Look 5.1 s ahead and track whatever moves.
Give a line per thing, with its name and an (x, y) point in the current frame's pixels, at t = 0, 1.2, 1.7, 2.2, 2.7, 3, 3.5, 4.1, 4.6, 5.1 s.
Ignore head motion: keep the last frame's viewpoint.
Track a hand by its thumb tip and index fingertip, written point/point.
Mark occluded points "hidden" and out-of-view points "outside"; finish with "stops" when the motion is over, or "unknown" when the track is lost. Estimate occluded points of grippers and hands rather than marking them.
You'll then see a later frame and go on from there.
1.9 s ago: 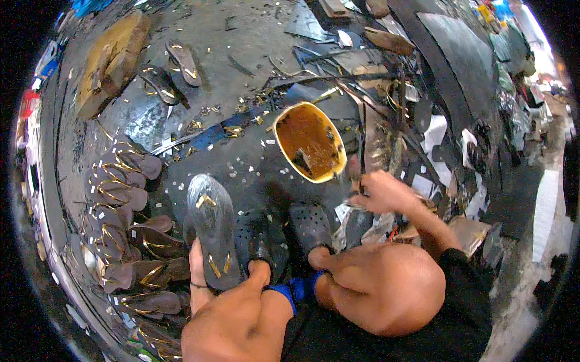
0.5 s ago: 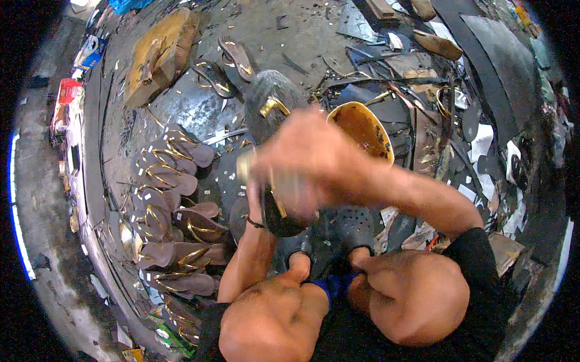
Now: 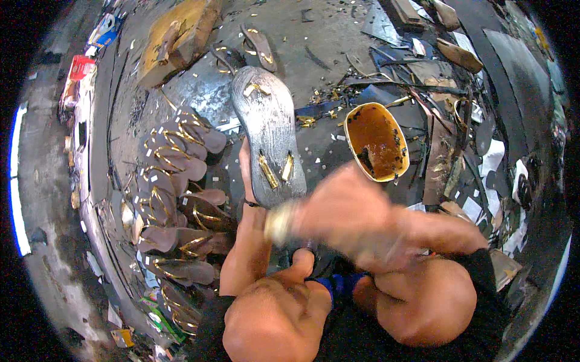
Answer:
wooden-handled glue brush: (331, 233) (383, 141) (419, 166) (355, 143) (328, 111) (312, 99) (310, 203) (407, 185) (311, 128) (303, 240)
dark flip-flop with gold straps: (269, 136) (284, 42) stops
dark flip-flop with gold straps: (202, 132) (202, 132) (270, 159) (295, 184) (283, 185) (298, 185) (263, 179) (267, 219) (290, 150) (246, 140)
left hand: (251, 132)/(277, 122) (225, 102)/(213, 104) (283, 176)/(270, 163) (278, 148)/(287, 141) (253, 162)/(284, 150) (263, 166)/(289, 154) (233, 158)/(254, 142) (242, 216)/(260, 211) (268, 140)/(292, 132) (229, 143)/(248, 130)
right hand: (324, 221)/(313, 215) (379, 148)/(384, 138) (411, 183)/(422, 178) (340, 163)/(342, 144) (317, 131)/(311, 116) (304, 119)/(304, 107) (306, 220)/(302, 209) (410, 203)/(415, 197) (299, 148)/(292, 132) (301, 249)/(279, 239)

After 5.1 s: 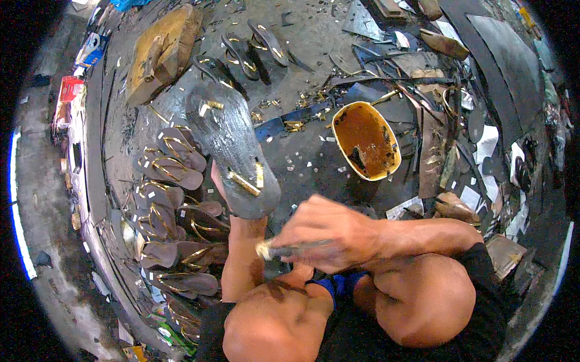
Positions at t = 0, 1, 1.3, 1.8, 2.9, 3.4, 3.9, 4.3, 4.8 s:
wooden-handled glue brush: (299, 248) (313, 71) (305, 230) (346, 171) (378, 130) (408, 166) (286, 182) (307, 165) (334, 81)
dark flip-flop with gold straps: (232, 149) (262, 155) (241, 145) (285, 47) (299, 30) stops
dark flip-flop with gold straps: (181, 149) (181, 149) (181, 149) (181, 149) (194, 128) (286, 180) (281, 183) (269, 186) (276, 190)
left hand: (218, 151)/(236, 136) (247, 162)/(267, 147) (222, 150)/(240, 135) (278, 52)/(280, 45) (210, 142)/(204, 137) (311, 187)/(299, 157) (254, 150)/(283, 138) (235, 168)/(264, 152) (236, 176)/(263, 156)
right hand: (298, 257)/(274, 249) (298, 91)/(295, 77) (299, 231)/(273, 216) (332, 188)/(329, 176) (374, 135)/(378, 126) (401, 176)/(408, 169) (286, 173)/(278, 158) (296, 177)/(293, 162) (313, 109)/(313, 96)

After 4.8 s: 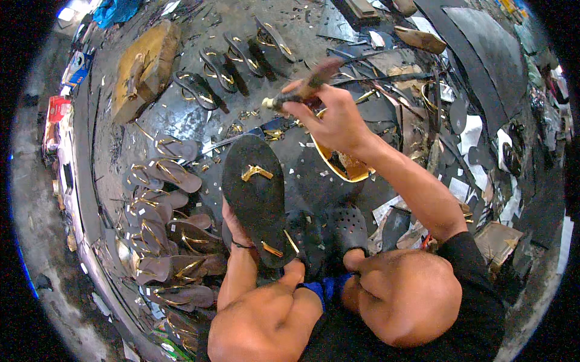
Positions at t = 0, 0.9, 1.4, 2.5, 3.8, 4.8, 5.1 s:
wooden-handled glue brush: (304, 88) (397, 197) (263, 135) (264, 243) (321, 174) (379, 162) (382, 150)
dark flip-flop with gold straps: (257, 201) (242, 221) (235, 151) (241, 152) (172, 125) (174, 114) (174, 114)
dark flip-flop with gold straps: (176, 148) (176, 148) (176, 148) (176, 148) (176, 148) (272, 196) (275, 182)
left hand: (218, 190)/(243, 168) (210, 226)/(238, 214) (196, 145)/(239, 128) (213, 146)/(251, 131) (173, 131)/(170, 128) (293, 215)/(275, 194) (290, 187)/(279, 164)
right hand: (285, 118)/(284, 105) (396, 196)/(400, 187) (252, 154)/(251, 141) (268, 223)/(241, 216) (308, 196)/(306, 187) (375, 171)/(385, 161) (371, 162)/(365, 160)

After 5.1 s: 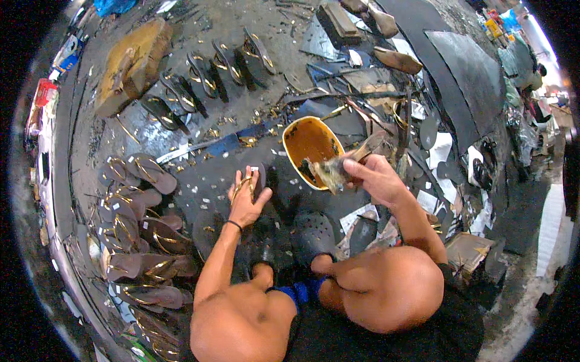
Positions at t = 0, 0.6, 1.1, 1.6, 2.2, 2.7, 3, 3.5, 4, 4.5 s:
wooden-handled glue brush: (350, 160) (270, 113) (266, 118) (310, 150) (357, 171) (257, 225) (260, 240) (253, 269) (246, 151) (263, 199)
dark flip-flop with gold straps: (248, 188) (232, 200) (238, 208) (206, 226) (211, 211) (206, 159) (190, 159) (224, 152) (189, 163) (186, 155)
left hand: (262, 194)/(253, 171) (203, 183)/(229, 169) (203, 186)/(233, 169) (175, 207)/(193, 193) (192, 209)/(213, 200) (188, 169)/(210, 154) (179, 165)/(192, 151) (206, 154)/(231, 148) (184, 165)/(199, 150) (168, 159)/(185, 144)
right hand: (338, 170)/(334, 169) (257, 133)/(252, 120) (256, 127)/(258, 114) (286, 176)/(286, 166) (347, 179)/(339, 170) (253, 226)/(231, 209) (251, 230)/(238, 219) (250, 251)/(228, 242) (245, 158)/(240, 150) (242, 233)/(219, 219)

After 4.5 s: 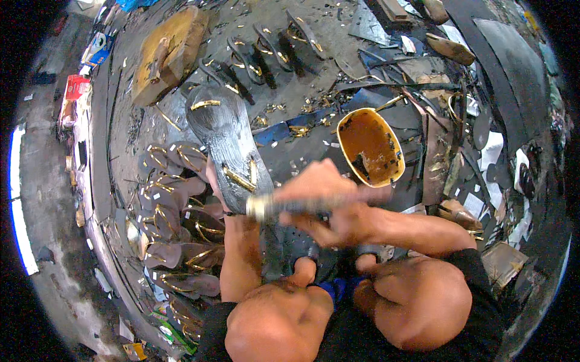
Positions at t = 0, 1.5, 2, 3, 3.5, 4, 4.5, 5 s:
wooden-handled glue brush: (315, 202) (405, 172) (391, 140) (326, 89) (306, 223) (406, 182) (299, 139) (297, 253)
dark flip-flop with gold straps: (230, 149) (330, 31) stops
dark flip-flop with gold straps: (192, 160) (193, 158) (283, 180) (294, 197) (258, 198) (275, 228) (285, 166) (236, 151)
left hand: (211, 152)/(229, 136) (196, 151)/(191, 153) (307, 182)/(290, 158) (256, 175)/(286, 158) (230, 185)/(245, 171) (249, 220)/(266, 213) (254, 162)/(283, 150) (213, 161)/(235, 144)
right hand: (290, 236)/(267, 223) (399, 181)/(408, 170) (390, 139)/(377, 137) (305, 115)/(310, 105) (308, 224)/(304, 210) (401, 191)/(411, 180) (289, 176)/(280, 161) (296, 238)/(286, 229)

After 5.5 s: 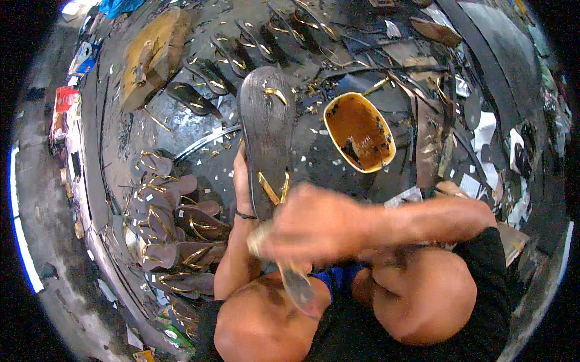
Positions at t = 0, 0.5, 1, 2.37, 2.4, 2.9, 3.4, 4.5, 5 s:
wooden-handled glue brush: (285, 267) (312, 141) (311, 175) (395, 166) (393, 163) (295, 160) (292, 197) (384, 142) (385, 118)
dark flip-flop with gold straps: (268, 143) (247, 144) (181, 140) (172, 123) stops
dark flip-flop with gold straps: (155, 163) (155, 163) (155, 163) (280, 168) (280, 168) (287, 178) (282, 182) (248, 218) (234, 179)
left hand: (243, 140)/(268, 135) (225, 151)/(241, 141) (174, 147)/(176, 140) (298, 181)/(287, 155) (298, 181)/(288, 154) (253, 153)/(273, 140) (248, 161)/(273, 146) (226, 217)/(253, 202) (206, 185)/(236, 166)
right hand: (283, 232)/(262, 228) (288, 177)/(280, 157) (304, 201)/(294, 189) (386, 179)/(384, 175) (384, 175)/(381, 170) (284, 171)/(275, 157) (294, 190)/(288, 179) (394, 154)/(399, 145) (373, 131)/(378, 122)

